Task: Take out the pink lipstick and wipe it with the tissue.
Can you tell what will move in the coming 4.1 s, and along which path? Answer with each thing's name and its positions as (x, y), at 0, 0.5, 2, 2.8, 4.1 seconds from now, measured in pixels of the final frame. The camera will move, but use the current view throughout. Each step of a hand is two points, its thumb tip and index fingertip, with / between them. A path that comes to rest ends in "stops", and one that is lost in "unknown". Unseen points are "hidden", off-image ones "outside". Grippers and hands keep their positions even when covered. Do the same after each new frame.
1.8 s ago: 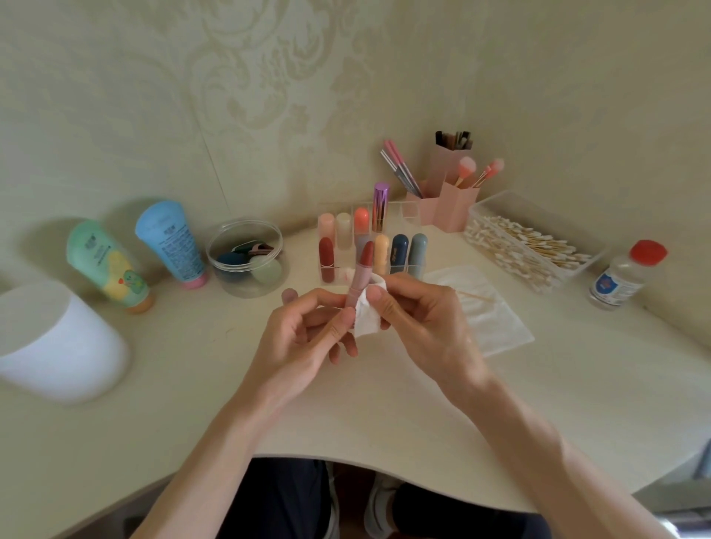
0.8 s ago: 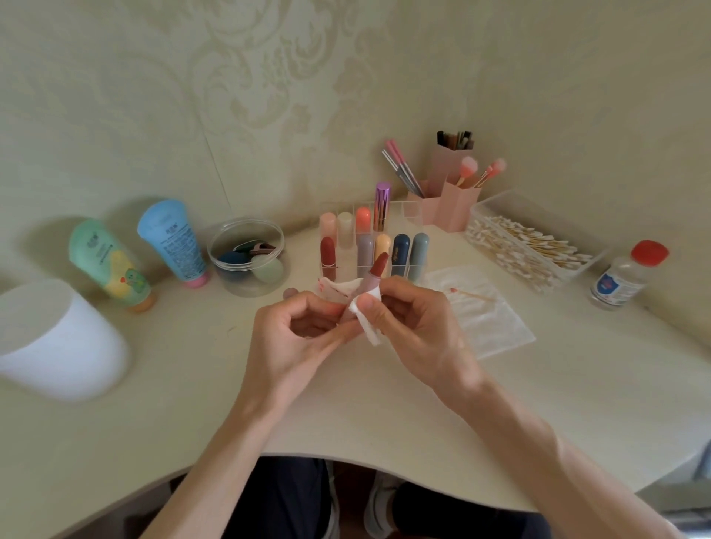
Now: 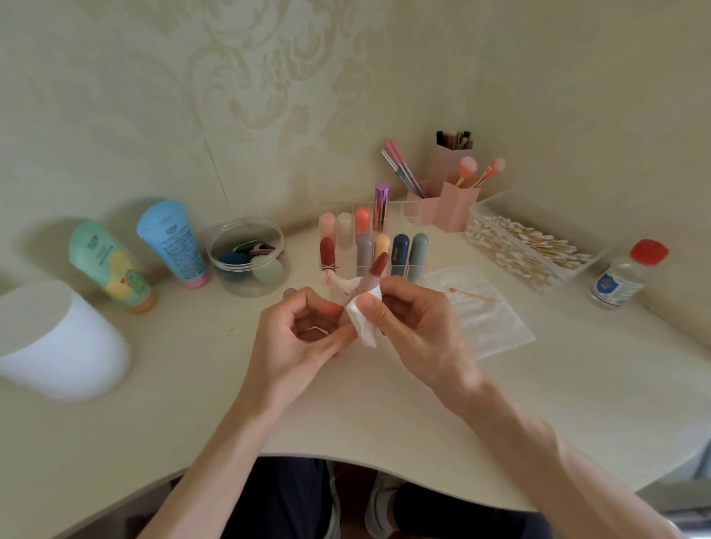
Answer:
pink lipstick: (368, 283) (369, 282) (363, 283) (354, 290) (362, 288)
stained white tissue: (361, 317) (363, 315) (369, 315) (373, 316) (405, 313)
left hand: (360, 327)/(346, 321) (359, 325)/(348, 320) (354, 322)/(346, 312) (355, 316)/(354, 286) (375, 304)/(360, 304)
right hand: (368, 291)/(365, 306) (371, 287)/(366, 305) (377, 288)/(361, 296) (374, 296)/(371, 296) (420, 288)/(411, 294)

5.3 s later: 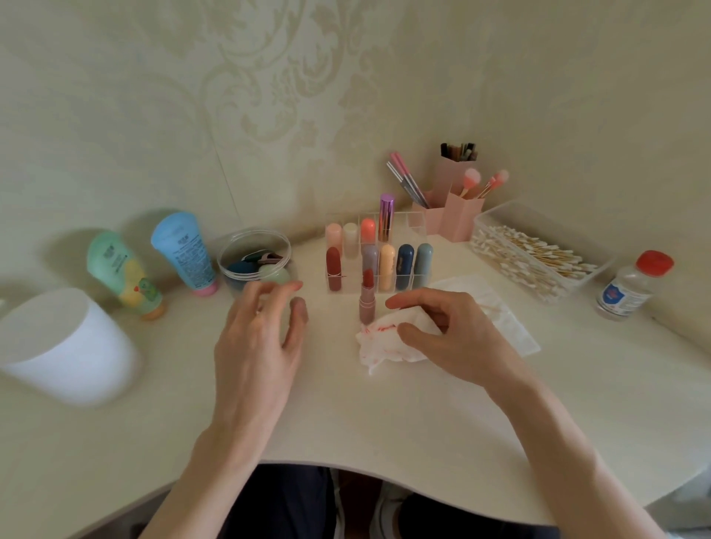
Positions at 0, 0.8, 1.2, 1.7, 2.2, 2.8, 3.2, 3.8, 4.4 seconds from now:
pink lipstick cap: (298, 310) (333, 331) (324, 332) (326, 334) (329, 335) (333, 333) stops
stained white tissue: (392, 339) (375, 349) (361, 361) stops
left hand: (299, 307)/(295, 287) (337, 342)/(341, 321) (331, 339)/(335, 326) (330, 345)/(334, 331) (328, 338)/(336, 331) (333, 327)/(337, 330) (330, 324)/(338, 327) (317, 319)/(334, 336) (331, 327)/(343, 344)
right hand: (403, 330)/(388, 305) (372, 328)/(376, 329) (354, 338)/(344, 327) (348, 349)/(343, 333) (349, 344)/(345, 334) (351, 341)/(345, 335) (353, 339)/(348, 331) stops

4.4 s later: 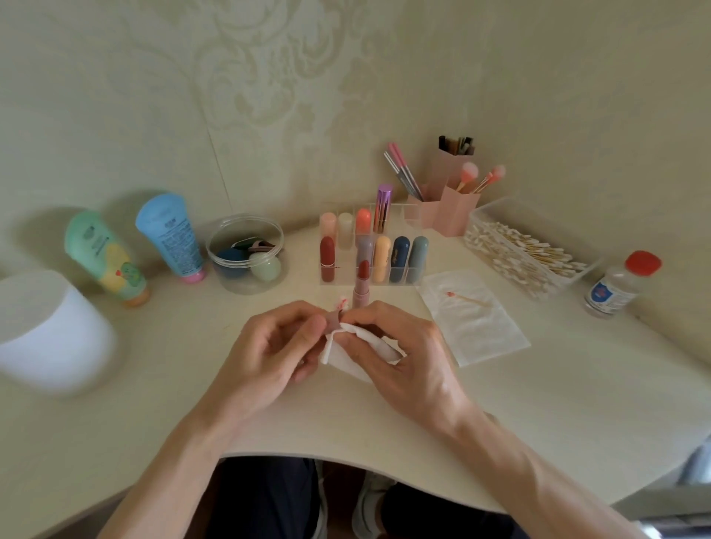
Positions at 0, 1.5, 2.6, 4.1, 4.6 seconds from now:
pink lipstick cap: (331, 320) (325, 321) (326, 319) (304, 305) (301, 300)
stained white tissue: (353, 350) (350, 354) (355, 354) (384, 354) (376, 349)
left hand: (325, 318)/(337, 335) (321, 325)/(322, 313) (332, 329)/(320, 320) (312, 311)/(313, 295) (310, 314)/(304, 275)
right hand: (346, 331)/(343, 321) (346, 333)/(344, 321) (348, 330)/(339, 319) (370, 324)/(365, 329) (359, 343)/(353, 330)

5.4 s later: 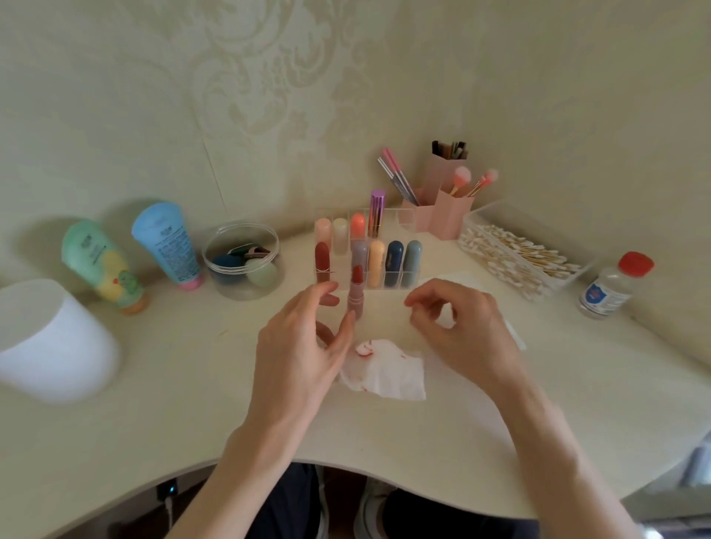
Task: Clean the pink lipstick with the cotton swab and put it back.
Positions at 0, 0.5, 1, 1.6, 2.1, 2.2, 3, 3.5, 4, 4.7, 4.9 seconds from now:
pink lipstick: (355, 293) (375, 280) (384, 264) (384, 277) (381, 284) (382, 282) (377, 278) (376, 283) (370, 289) (372, 286) (371, 293)
pink-stained cotton swab: (461, 302) (461, 301) (435, 270) (392, 292) (387, 299) (387, 298) (389, 296) (386, 300) (382, 305) stops
left hand: (353, 314)/(337, 285) (383, 298)/(371, 292) (385, 298)/(389, 281) (381, 306)/(387, 288) (372, 306)/(383, 285) (370, 304)/(380, 282) (369, 308)/(373, 285) (375, 312)/(374, 291) (374, 313)/(373, 293) (369, 307)/(377, 295) (380, 320)/(378, 294)
right hand: (422, 312)/(412, 307) (472, 300)/(468, 295) (441, 277)/(437, 273) (397, 299)/(390, 283) (392, 307)/(384, 299) (392, 305)/(384, 299) (394, 301)/(386, 295) (394, 304)/(386, 299) (390, 308)/(380, 300) stops

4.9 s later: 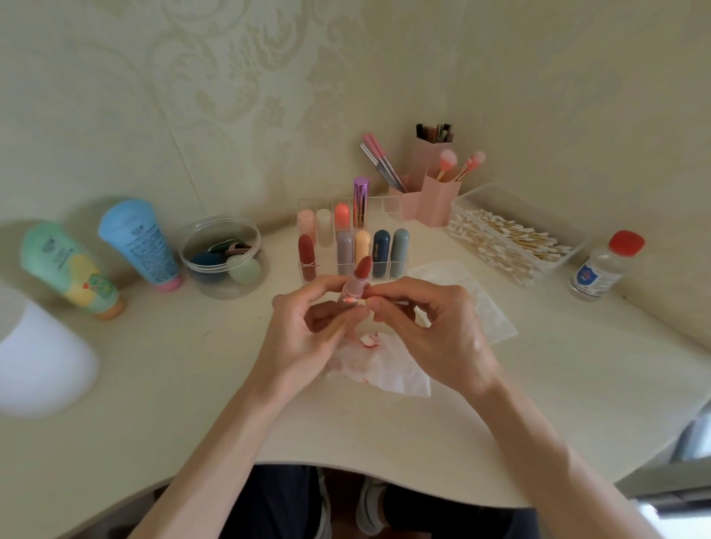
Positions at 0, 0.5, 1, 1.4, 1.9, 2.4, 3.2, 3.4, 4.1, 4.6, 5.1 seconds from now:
pink lipstick: (355, 286) (351, 290) (360, 279) (358, 280) (362, 272) (361, 274) (358, 272) (356, 270) (349, 266) (375, 276) (377, 271)
pink-stained cotton swab: (366, 301) (364, 302) (368, 297) (369, 296) (372, 292) (370, 293) (372, 292) (377, 289) (406, 268) (443, 269) (440, 269)
left hand: (368, 312)/(364, 286) (370, 317)/(361, 289) (355, 302)/(353, 262) (366, 313)/(358, 286) (355, 295)/(354, 281) (355, 299)/(360, 285) (349, 293)/(364, 300) (346, 291)/(361, 310) (339, 289)/(358, 286) (380, 293)/(373, 281) (381, 283)/(369, 270)
right hand: (375, 303)/(365, 294) (375, 304)/(366, 293) (376, 301)/(367, 297) (377, 300)/(368, 293) (379, 298)/(368, 292) (377, 298)/(368, 292) (379, 297)/(368, 290) (382, 294)/(373, 288) (409, 273)/(404, 271) (446, 265)/(436, 264) (444, 268)/(435, 267)

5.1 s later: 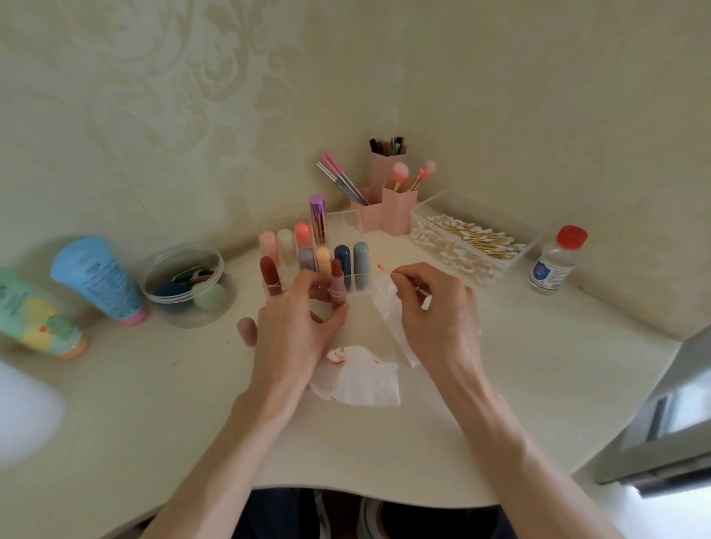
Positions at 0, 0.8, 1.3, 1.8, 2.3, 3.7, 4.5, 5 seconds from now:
pink lipstick cap: (248, 331) (248, 331) (248, 331) (266, 322) (279, 335) (281, 335) (276, 334) (274, 330)
pink-stained cotton swab: (400, 278) (396, 278) (361, 283) (332, 314) (318, 325) (313, 322) (314, 328) (322, 328)
left hand: (345, 296)/(332, 285) (343, 292)/(327, 283) (256, 331)/(247, 304) (262, 324)/(262, 314) (274, 336)/(288, 328) (281, 339)/(288, 323) (274, 339)/(280, 320) (275, 338)/(277, 318)
right hand: (404, 276)/(395, 276) (400, 277)/(391, 276) (360, 284)/(354, 280) (336, 318)/(331, 312) (321, 322)/(320, 325) (319, 324)/(318, 328) (314, 330)/(312, 334) (318, 333)/(315, 334)

